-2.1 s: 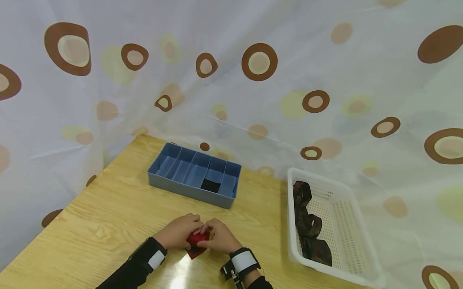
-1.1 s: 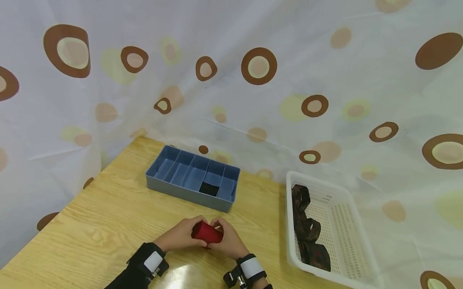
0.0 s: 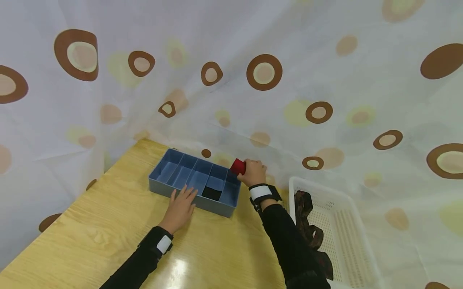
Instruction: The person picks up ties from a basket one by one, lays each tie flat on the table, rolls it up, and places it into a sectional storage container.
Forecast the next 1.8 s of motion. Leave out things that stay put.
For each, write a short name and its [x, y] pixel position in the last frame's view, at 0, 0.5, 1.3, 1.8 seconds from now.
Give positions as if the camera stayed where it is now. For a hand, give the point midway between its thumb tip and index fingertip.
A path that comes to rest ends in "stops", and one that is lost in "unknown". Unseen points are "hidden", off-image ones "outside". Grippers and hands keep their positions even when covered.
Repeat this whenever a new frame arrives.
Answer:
red tie: [238, 167] [230, 175] [230, 184] [231, 186]
right hand: [247, 170] [237, 176] [237, 180] [241, 170]

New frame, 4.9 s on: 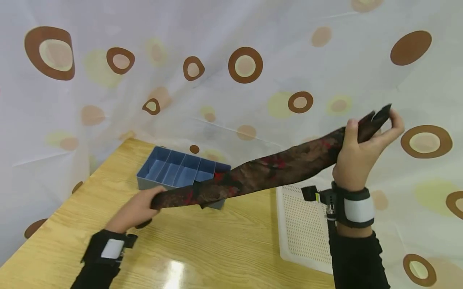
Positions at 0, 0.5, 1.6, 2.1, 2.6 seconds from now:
dark brown floral tie: hidden [177, 228] [167, 232] [175, 225] [170, 231]

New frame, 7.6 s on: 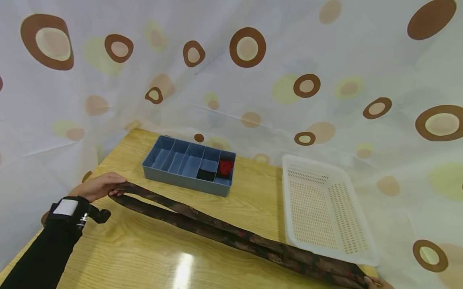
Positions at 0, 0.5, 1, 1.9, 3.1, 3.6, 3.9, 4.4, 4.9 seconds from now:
dark brown floral tie: [228, 234] [234, 242] [233, 241] [240, 244] [248, 247] [246, 246] [249, 247] [257, 250] [257, 249]
left hand: [136, 187] [140, 208] [146, 205] [162, 212] [179, 213] [174, 211] [179, 211] [194, 220] [188, 216]

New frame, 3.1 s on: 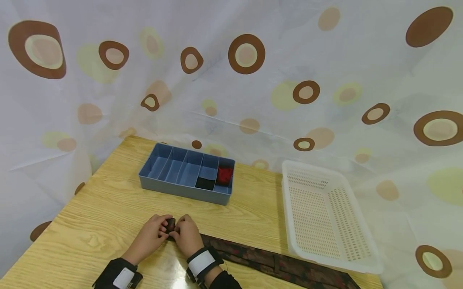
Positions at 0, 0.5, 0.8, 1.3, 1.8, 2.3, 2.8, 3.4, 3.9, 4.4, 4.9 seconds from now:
dark brown floral tie: [250, 257] [248, 256] [251, 257] [259, 260] [260, 259] [264, 262] [269, 263] [267, 262] [268, 262] [275, 263] [261, 261]
left hand: [177, 224] [172, 221] [177, 221] [194, 231] [187, 227] [203, 234] [213, 237] [205, 236] [219, 237] [229, 242] [212, 237]
right hand: [180, 229] [178, 229] [181, 231] [197, 234] [195, 233] [206, 237] [214, 238] [216, 242] [221, 240] [231, 237] [221, 241]

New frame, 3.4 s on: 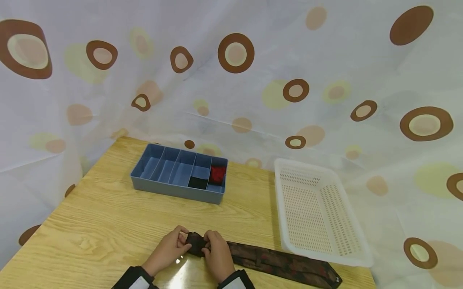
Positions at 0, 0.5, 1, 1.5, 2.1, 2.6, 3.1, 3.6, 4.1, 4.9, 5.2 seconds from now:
dark brown floral tie: [260, 259] [261, 259] [268, 260] [255, 258] [238, 256] [241, 256] [237, 257] [242, 258] [251, 260] [224, 251] [229, 253]
left hand: [198, 236] [212, 235] [223, 241] [206, 237] [197, 243] [208, 237] [200, 238] [214, 242] [230, 243] [225, 244] [233, 244]
right hand: [209, 241] [215, 238] [224, 235] [215, 240] [201, 239] [203, 242] [208, 243] [220, 248] [225, 247] [229, 248] [238, 245]

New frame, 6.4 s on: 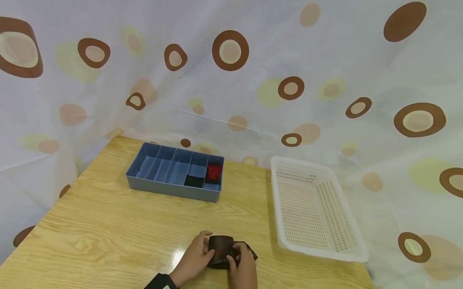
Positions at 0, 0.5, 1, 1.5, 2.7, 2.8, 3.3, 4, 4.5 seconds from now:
dark brown floral tie: [223, 249] [231, 247] [230, 246] [214, 239] [188, 176] [190, 164] [179, 168] [179, 175] [178, 176]
left hand: [221, 238] [233, 237] [235, 242] [223, 229] [176, 182] [174, 180] [173, 177] [176, 176] [179, 179]
right hand: [234, 248] [240, 244] [241, 238] [225, 229] [199, 169] [199, 159] [191, 158] [189, 163] [186, 168]

